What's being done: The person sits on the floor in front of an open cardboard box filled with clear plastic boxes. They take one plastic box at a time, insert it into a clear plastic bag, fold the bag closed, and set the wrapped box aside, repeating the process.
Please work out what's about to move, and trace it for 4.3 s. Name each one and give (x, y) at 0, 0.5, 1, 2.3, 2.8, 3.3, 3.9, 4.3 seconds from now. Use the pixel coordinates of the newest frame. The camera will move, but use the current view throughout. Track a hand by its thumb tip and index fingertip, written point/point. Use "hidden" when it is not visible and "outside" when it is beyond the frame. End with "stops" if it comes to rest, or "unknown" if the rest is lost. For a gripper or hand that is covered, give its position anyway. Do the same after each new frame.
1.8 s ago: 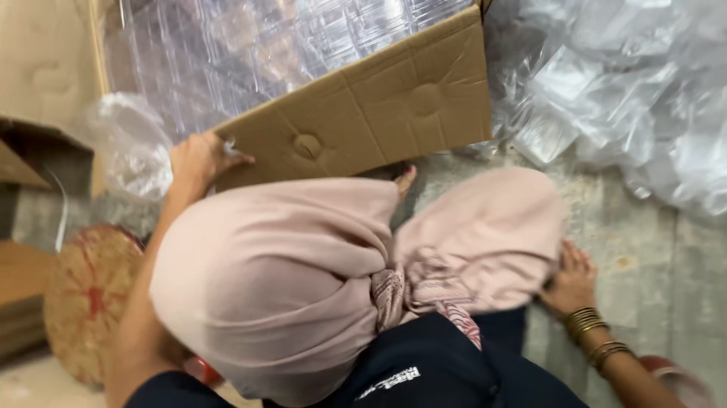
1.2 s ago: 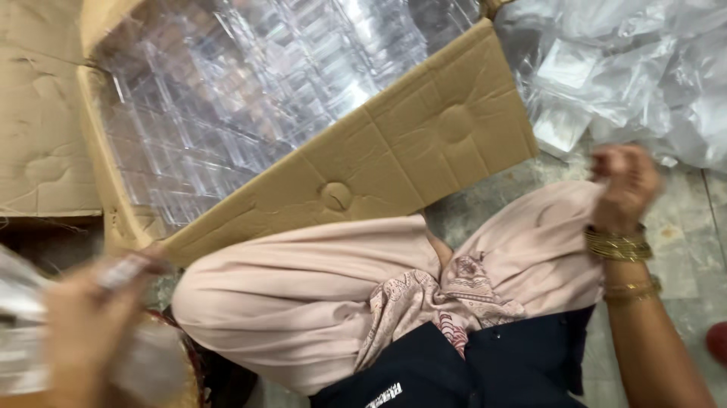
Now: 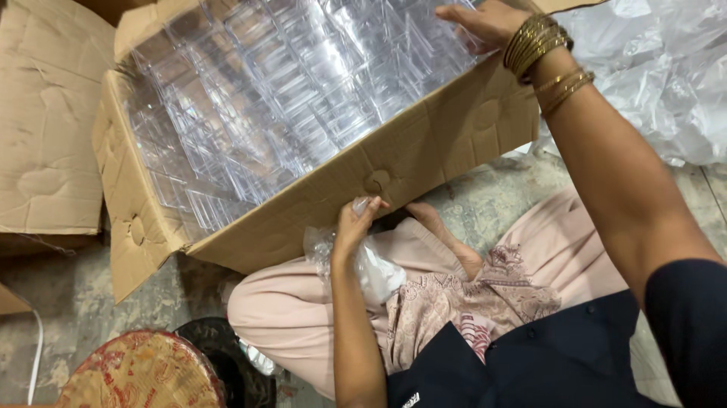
bunch of clear plastic bags: (361, 263) (361, 263) (364, 261) (376, 252) (372, 252) (370, 259) (395, 271) (386, 252)
clear plastic box: (454, 34) (445, 56) (485, 92) (470, 221) stops
clear plastic box: hidden hidden hidden (399, 63) (376, 89) (361, 100) (421, 201) (398, 160)
left hand: (380, 197)/(385, 208) (382, 202)/(387, 203) (389, 201)/(395, 199) (403, 190)/(409, 190) (402, 190)/(408, 190) (397, 195)/(403, 196) (383, 213)/(405, 185) (357, 171)/(371, 158)
right hand: (436, 10)/(458, 23) (426, 39)/(434, 43) (520, 85)/(497, 29) (388, 43)/(396, 47) (346, 90)/(370, 68) (335, 93)/(365, 82) (428, 196)/(419, 177) (406, 171)/(409, 114)

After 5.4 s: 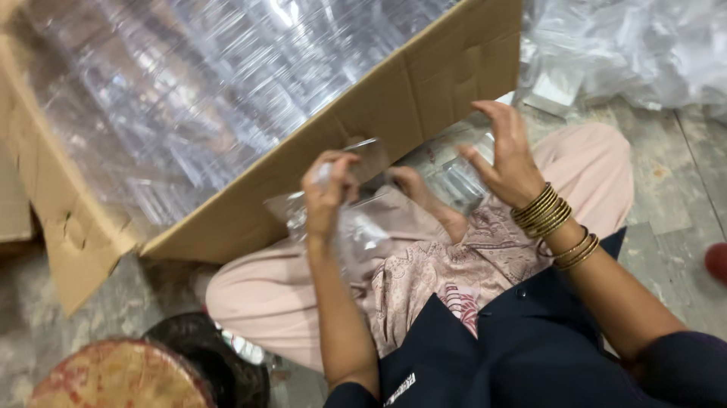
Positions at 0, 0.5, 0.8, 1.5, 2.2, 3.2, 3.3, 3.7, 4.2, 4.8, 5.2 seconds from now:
bunch of clear plastic bags: (346, 232) (341, 216) (343, 214) (345, 215) (341, 218) (369, 226) (369, 225) (372, 228) (371, 231) (381, 223) (378, 221)
clear plastic box: hidden hidden (338, 34) (334, 43) (341, 32) (377, 164) (379, 163) (378, 173) (382, 179) (496, 154) (476, 171)
left hand: (343, 160)/(356, 161) (301, 151)/(302, 132) (305, 150)/(314, 137) (308, 148)/(317, 136) (303, 149)/(318, 131) (340, 166)/(356, 123) (346, 165)/(357, 124) (341, 162)/(357, 128) (351, 165)/(365, 133) (451, 198)/(442, 195) (440, 204)/(434, 186)
right hand: (461, 149)/(480, 104) (316, 75)/outside (335, 67)/outside (340, 69)/(341, 25) (345, 57)/(353, 1) (377, 200)/(375, 124) (378, 205)/(373, 119) (379, 215)/(373, 137) (384, 216)/(371, 147) (490, 181)/(514, 123) (492, 145)/(467, 158)

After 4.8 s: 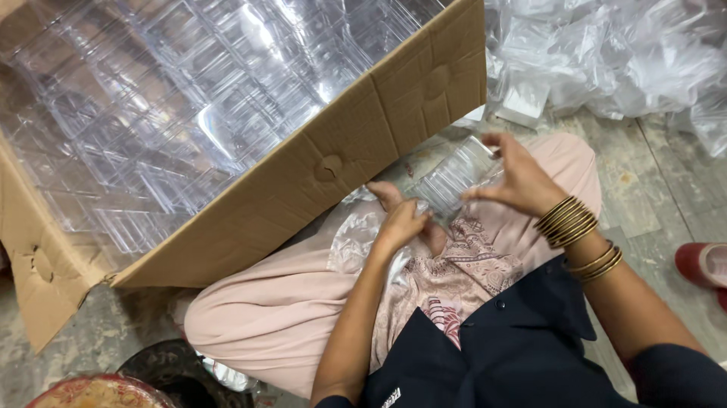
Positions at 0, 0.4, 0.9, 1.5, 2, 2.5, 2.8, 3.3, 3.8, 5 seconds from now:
bunch of clear plastic bags: (366, 238) (363, 236) (353, 236) (340, 249) (339, 250) (331, 248) (335, 263) (338, 242) (333, 248) (408, 256)
clear plastic box: (471, 167) (455, 183) (456, 167) stops
clear plastic box: hidden hidden hidden (260, 116) (255, 115) (250, 111) (327, 65) (485, 138) (484, 144) (381, 188)
left hand: (432, 210)/(424, 207) (423, 216)/(416, 198) (418, 202)/(418, 189) (335, 171)/(346, 174) (327, 171)/(341, 175) (319, 173)/(331, 173) (349, 194)/(356, 191) (410, 209)/(405, 206) (388, 192)/(386, 188) (364, 194)/(345, 161)
right hand: (467, 193)/(487, 136) (469, 157)/(446, 171) (482, 120)/(490, 88) (284, 140)/(241, 93) (274, 146)/(233, 84) (257, 148)/(247, 84) (321, 110)/(311, 30) (473, 178)/(496, 107) (471, 183)/(502, 109) (399, 217)/(411, 177)

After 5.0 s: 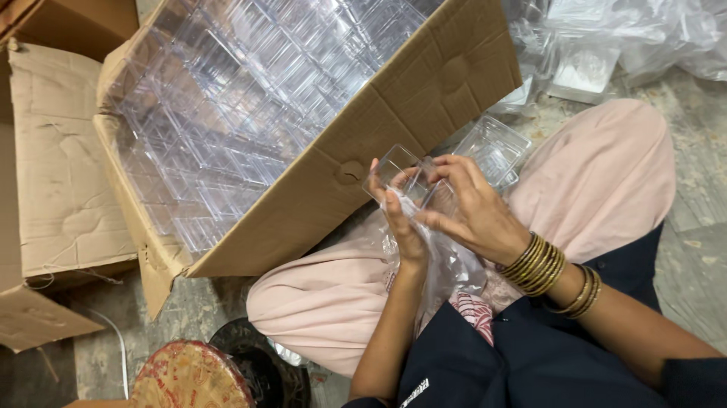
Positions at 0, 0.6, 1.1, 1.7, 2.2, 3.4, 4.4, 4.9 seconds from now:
bunch of clear plastic bags: (437, 255) (422, 252) (417, 248) (418, 250) (416, 252) (424, 224) (422, 209) (442, 216)
clear plastic box: (407, 187) (429, 195) (431, 195) (430, 192) (429, 196) (493, 140) stops
clear plastic bag: hidden hidden hidden hidden hidden hidden (460, 200) (501, 207)
left hand: (386, 195)/(376, 162) (403, 206)/(405, 160) (401, 202)/(407, 160) (402, 204)/(405, 159) (402, 204)/(406, 160) (403, 198)/(414, 156) (433, 183)/(435, 182) (474, 217)/(480, 202)
right hand: (424, 216)/(435, 175) (427, 216)/(427, 150) (430, 218)/(428, 155) (435, 216)/(433, 151) (432, 222)/(430, 153) (486, 167)/(498, 103) (479, 182)/(479, 183) (560, 166)/(550, 135)

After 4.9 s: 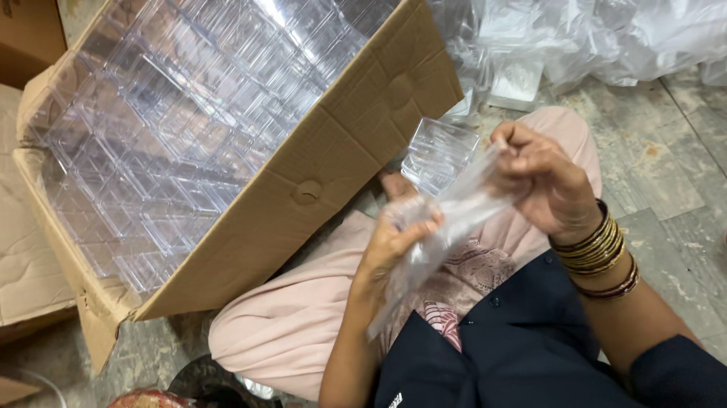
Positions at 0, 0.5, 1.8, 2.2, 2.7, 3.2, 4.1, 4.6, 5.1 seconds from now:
bunch of clear plastic bags: (403, 227) (367, 210) (378, 233) (385, 218) (400, 219) (401, 219) (395, 217) (388, 231) (365, 223)
clear plastic box: (443, 150) (429, 167) hidden hidden hidden hidden hidden hidden hidden
clear plastic bag: (457, 213) (423, 184) hidden hidden hidden hidden hidden hidden hidden
clear plastic bag: hidden hidden hidden hidden hidden hidden (424, 205) (473, 216) (466, 207)
left hand: (433, 224)/(437, 209) (397, 158)/(409, 146) (389, 197)/(390, 170) (391, 204)/(393, 166) (405, 197)/(400, 186) (409, 194)/(410, 188) (408, 192)/(416, 195) (445, 215)/(449, 209) (439, 202)/(444, 188)
right hand: (503, 171)/(491, 143) (459, 150)/(439, 122) unknown

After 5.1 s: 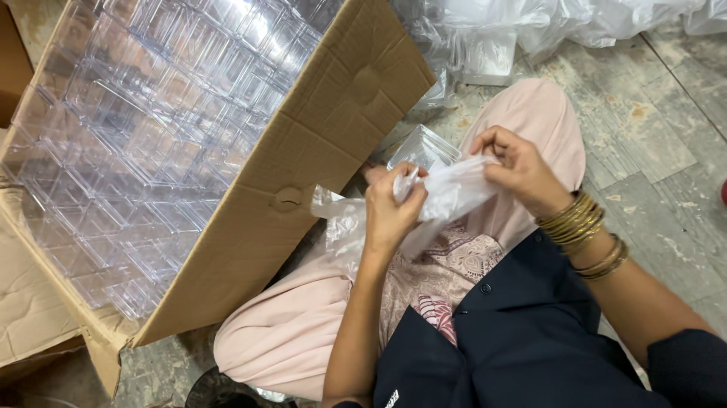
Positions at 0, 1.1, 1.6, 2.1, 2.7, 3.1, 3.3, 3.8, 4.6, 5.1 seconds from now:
bunch of clear plastic bags: (352, 221) (371, 223) (378, 232) (370, 208) (379, 203) (379, 209) (374, 212) (386, 212) (378, 237) (348, 221)
clear plastic box: (423, 155) (414, 170) (433, 176) hidden hidden hidden hidden hidden hidden hidden
clear plastic bag: (452, 193) (411, 210) (432, 179) hidden hidden hidden hidden hidden hidden hidden
clear plastic bag: hidden hidden hidden hidden hidden hidden hidden hidden (435, 220) (422, 182)
left hand: (424, 191)/(428, 177) (402, 158)/(410, 166) (391, 175)/(395, 168) (365, 194)/(362, 163) (384, 176)/(384, 171) (386, 181)/(386, 185) (389, 185)/(388, 190) (385, 182)/(387, 185) (407, 209)/(413, 203) (414, 165)/(397, 131)
right hand: (484, 170)/(472, 154) (437, 161)/(426, 149) (473, 128)/(473, 135) outside (401, 185)/(408, 159) (402, 196)/(401, 180) (405, 183)/(406, 181) (407, 184)/(407, 184) (457, 149)/(447, 152) (445, 175)/(442, 151)

